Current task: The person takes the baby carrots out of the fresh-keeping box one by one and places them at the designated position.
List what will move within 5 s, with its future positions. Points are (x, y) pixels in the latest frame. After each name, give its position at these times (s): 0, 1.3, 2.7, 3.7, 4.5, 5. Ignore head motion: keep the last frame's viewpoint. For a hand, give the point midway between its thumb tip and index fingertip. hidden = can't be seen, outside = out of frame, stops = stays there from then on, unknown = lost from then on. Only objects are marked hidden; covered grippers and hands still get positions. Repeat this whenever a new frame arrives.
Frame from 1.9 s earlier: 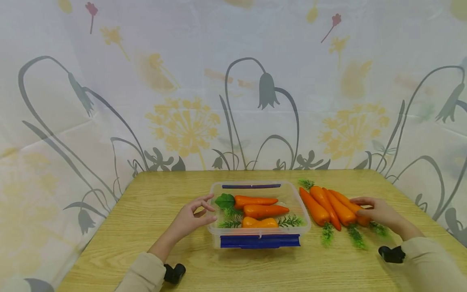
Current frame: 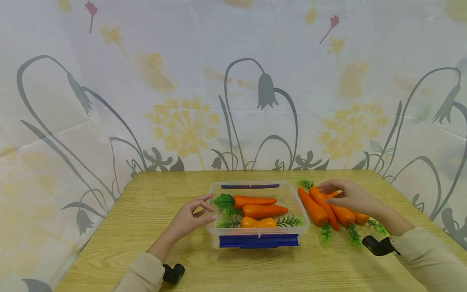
long light-orange carrot with feathery leaves: (264, 224) (264, 224) (264, 224) (264, 213) (299, 202) (332, 197)
right hand: (320, 194) (287, 201) (264, 224) (280, 211) (313, 204) (345, 200)

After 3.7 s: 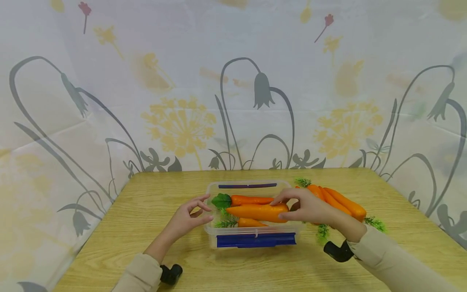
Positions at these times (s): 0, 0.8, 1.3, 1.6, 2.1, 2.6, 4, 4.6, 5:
long light-orange carrot with feathery leaves: (261, 213) (296, 201) (329, 195) (346, 194) (362, 193) (359, 199) stops
right hand: (277, 210) (309, 203) (341, 199) (357, 199) (371, 198) (367, 202) (344, 189) (323, 185) (307, 184)

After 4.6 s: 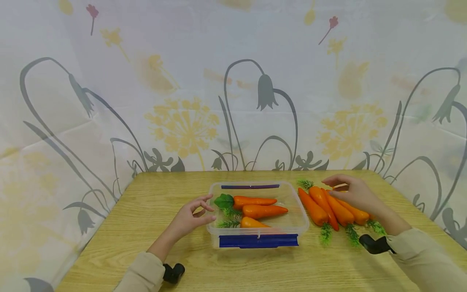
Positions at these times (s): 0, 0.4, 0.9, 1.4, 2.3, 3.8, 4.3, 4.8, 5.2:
deep-orange carrot with feathery leaves: (263, 211) (263, 211) (263, 211) (263, 211) (261, 213) (269, 199) (279, 194) (300, 191) (319, 193)
right hand: (326, 186) (310, 185) (292, 185) (272, 190) (260, 211) (266, 195) (278, 189) (298, 188) (317, 188)

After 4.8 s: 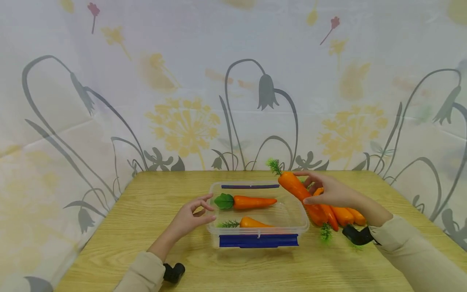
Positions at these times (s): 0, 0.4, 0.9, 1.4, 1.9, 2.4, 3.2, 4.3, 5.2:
deep-orange carrot with feathery leaves: (300, 191) (320, 193) (335, 191) (350, 191) (362, 190) (362, 195) stops
right hand: (298, 188) (317, 188) (334, 188) (351, 188) (362, 189) (364, 195) (366, 193) (326, 180) (293, 174)

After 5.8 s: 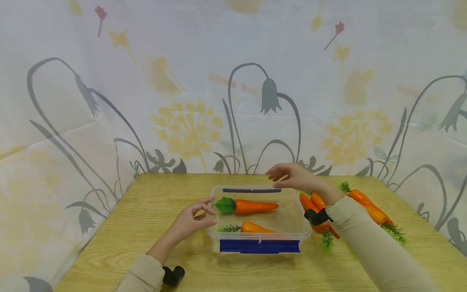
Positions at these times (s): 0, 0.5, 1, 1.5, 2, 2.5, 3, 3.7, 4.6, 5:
carrot with broad dark-green leaves: (254, 207) (254, 207) (253, 207) (254, 214) (256, 209) (264, 201) (276, 192) (295, 191) (328, 194) (345, 195)
right hand: (271, 180) (256, 193) (253, 206) (253, 212) (256, 206) (264, 197) (275, 187) (294, 186) (326, 188) (341, 190)

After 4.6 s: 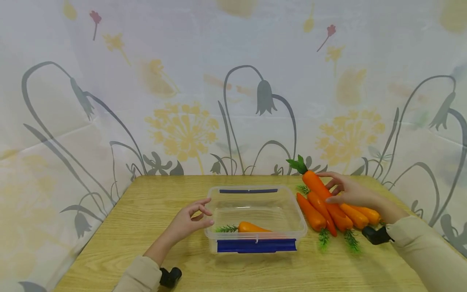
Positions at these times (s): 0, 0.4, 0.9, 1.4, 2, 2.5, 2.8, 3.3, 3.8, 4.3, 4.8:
carrot with broad dark-green leaves: (321, 191) (337, 192) (352, 192) (369, 194) (371, 200) stops
right hand: (321, 187) (336, 189) (355, 191) (376, 197) (383, 206) (382, 200) (372, 194) (350, 188) (330, 189) (312, 188) (294, 186)

